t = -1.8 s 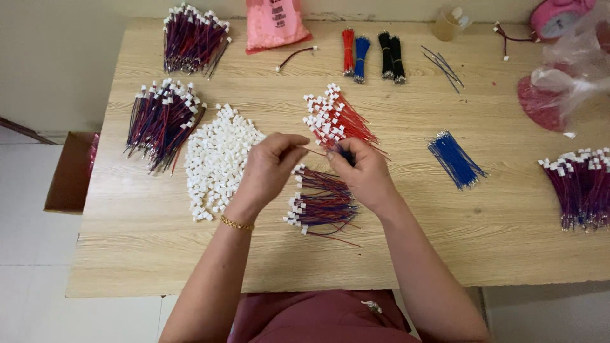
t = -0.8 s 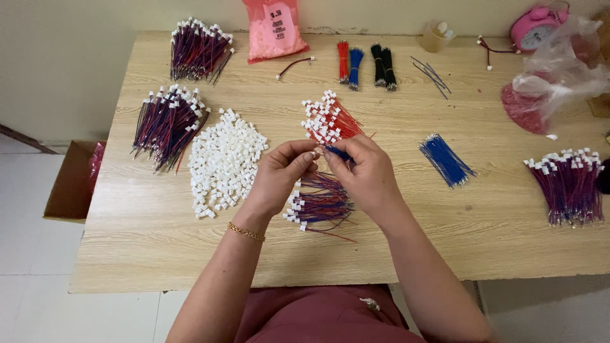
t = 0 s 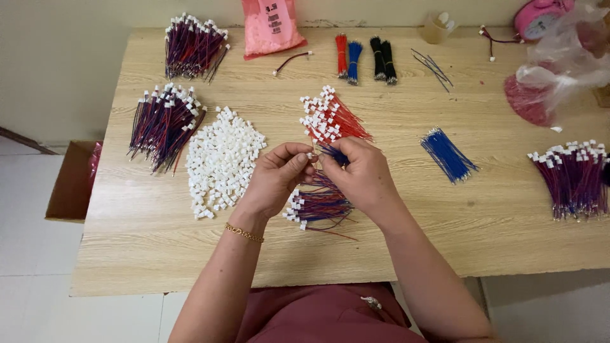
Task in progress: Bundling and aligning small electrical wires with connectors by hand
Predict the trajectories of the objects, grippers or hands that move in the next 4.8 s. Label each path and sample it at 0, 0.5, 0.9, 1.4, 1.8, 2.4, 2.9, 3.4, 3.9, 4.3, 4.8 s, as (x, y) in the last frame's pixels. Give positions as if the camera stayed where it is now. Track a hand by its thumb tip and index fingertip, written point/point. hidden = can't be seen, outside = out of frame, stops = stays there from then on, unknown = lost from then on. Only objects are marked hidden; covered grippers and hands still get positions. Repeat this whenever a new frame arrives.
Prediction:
small bunch of blue wires: (335, 153) (329, 153) (328, 157) (351, 134) (344, 137) (337, 153) (337, 156) (334, 164) stops
red wire with white connector: hidden hidden hidden hidden (325, 145) (322, 149) (318, 159) stops
left hand: (305, 155)/(311, 149) (308, 154)/(312, 149) (309, 160)/(313, 156) (319, 144)/(317, 139) (317, 142)/(315, 140) (319, 151)/(320, 145) (316, 158)/(317, 153) (304, 157)/(309, 149) stops
right hand: (322, 156)/(326, 155) (320, 157)/(323, 154) (319, 158)/(322, 156) (350, 139)/(349, 141) (342, 141)/(339, 138) (329, 155)/(328, 153) (324, 161)/(324, 160) (321, 164)/(322, 161) (322, 165)/(324, 164) (321, 163)/(326, 165) (325, 166)/(331, 166)

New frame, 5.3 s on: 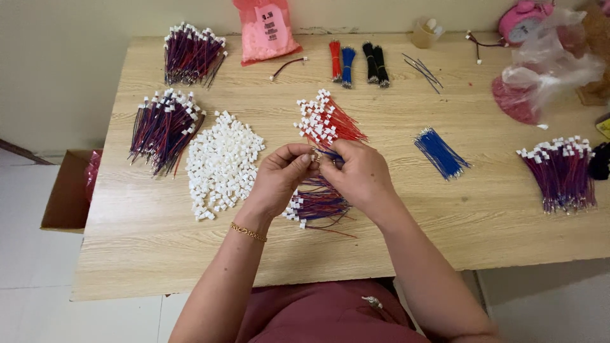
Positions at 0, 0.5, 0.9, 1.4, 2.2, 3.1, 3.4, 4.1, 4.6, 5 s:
small bunch of blue wires: (332, 155) (335, 153) (350, 146) (354, 144) (348, 146) (354, 159) (349, 159) (334, 158) (362, 136) (361, 136)
red wire with white connector: hidden hidden hidden (310, 145) (311, 146) (329, 160) (325, 160) (319, 157) (319, 165) hidden
left hand: (307, 156)/(311, 150) (315, 154)/(318, 148) (307, 159)/(309, 152) (306, 137)/(307, 134) (302, 141)/(302, 138) (321, 159)/(324, 156) (313, 155)/(319, 153) (311, 154)/(317, 152) (303, 159)/(302, 155) (312, 134)/(312, 124)
right hand: (324, 161)/(329, 160) (327, 155)/(329, 158) (342, 145)/(339, 155) (344, 141)/(345, 146) (334, 142)/(334, 144) (337, 160)/(337, 158) (331, 162)/(335, 162) (323, 160)/(326, 161) (353, 138)/(347, 141) (359, 138)/(358, 139)

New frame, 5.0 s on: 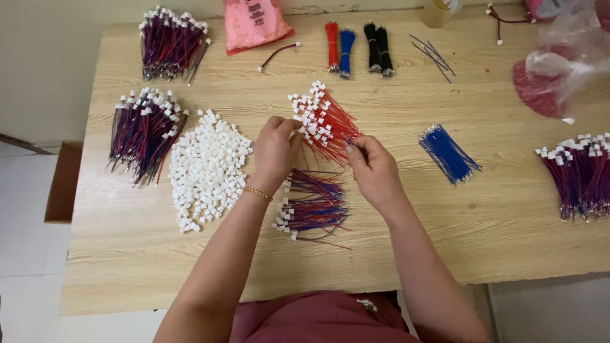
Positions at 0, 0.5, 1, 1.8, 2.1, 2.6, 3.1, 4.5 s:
small bunch of blue wires: (354, 144) (348, 143) (341, 162) (337, 181) (336, 183) (333, 184) (331, 184) (327, 185)
red wire with white connector: hidden (329, 152) (318, 161) (311, 175) (307, 175) (307, 177) stops
red wire with white connector: hidden hidden (322, 165) (318, 208) (317, 223) stops
left hand: (302, 136)/(301, 126) (315, 144)/(316, 138) (316, 162)/(319, 153) (303, 172)/(308, 165) (298, 169)/(305, 163) (298, 171)/(307, 166) (300, 172)/(307, 166) (303, 175)/(310, 170)
right hand: (351, 147)/(350, 147) (343, 146)/(343, 142) (330, 163)/(328, 157) (320, 185)/(321, 179) (318, 180)/(319, 176) (315, 183)/(317, 179) (316, 182)/(320, 182) (312, 185)/(315, 187)

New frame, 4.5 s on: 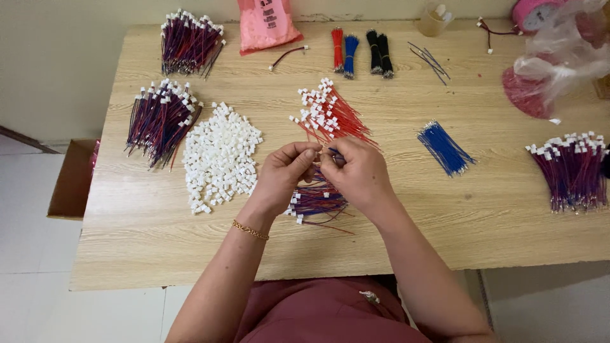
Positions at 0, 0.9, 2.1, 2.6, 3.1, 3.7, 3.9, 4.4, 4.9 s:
red wire with white connector: (326, 196) (326, 196) (324, 163) (316, 158) (317, 160) (317, 158) (318, 158) (315, 162) hidden
left hand: (313, 152)/(319, 148) (318, 194)/(311, 185) (318, 159)/(322, 156) (309, 158)/(315, 148) (308, 159)/(314, 150) (310, 158)/(315, 149) (310, 158)/(314, 150) (311, 163)/(315, 157) (318, 131)/(320, 121)
right hand: (323, 156)/(325, 158) (326, 182)/(323, 173) (328, 164)/(328, 160) (327, 162)/(327, 160) (324, 160)/(329, 160) (325, 157)/(329, 159) (324, 159)/(329, 158) (319, 164)/(319, 164) (351, 135)/(354, 132)

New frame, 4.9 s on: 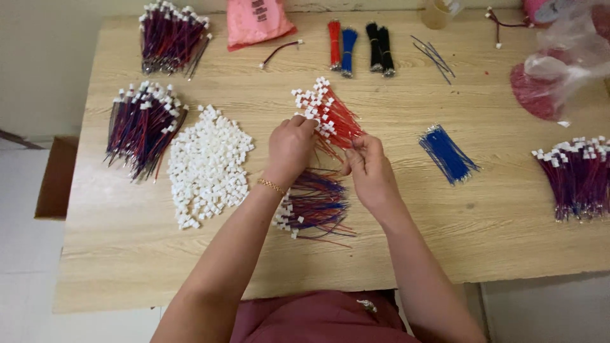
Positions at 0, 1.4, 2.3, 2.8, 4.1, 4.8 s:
red wire with white connector: (327, 145) (312, 174) (312, 172) (313, 170) hidden hidden
left hand: (313, 138)/(315, 127) (303, 170)/(308, 160) (303, 168)/(307, 159) (304, 167)/(306, 158) (296, 179)/(300, 169) (302, 190)/(308, 183)
right hand: (349, 149)/(352, 145) (321, 180)/(322, 181) (322, 176)/(324, 178) (320, 173)/(323, 175) (431, 145)/(446, 139) (438, 147)/(446, 145)

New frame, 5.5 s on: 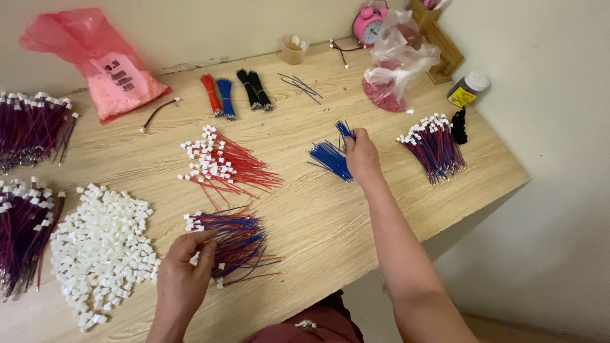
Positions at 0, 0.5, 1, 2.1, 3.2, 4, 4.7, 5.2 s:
thicker bunch of blue wires: (346, 132) (357, 128) (374, 126) hidden (278, 191) (271, 203) (267, 199) (265, 196)
left hand: (212, 243)/(216, 234) (213, 245)/(217, 236) (216, 246)/(219, 237) (223, 232)/(233, 209) (230, 186)/(225, 181) (234, 176)/(225, 177) (233, 181)/(223, 178) (233, 181)/(226, 177)
right hand: (350, 138)/(350, 137) (351, 131)/(355, 129) (366, 128)/(362, 129) (235, 243)/(231, 250) (271, 192)/(271, 203) (261, 206)/(263, 212) (258, 201)/(259, 207) (253, 198)/(253, 201)

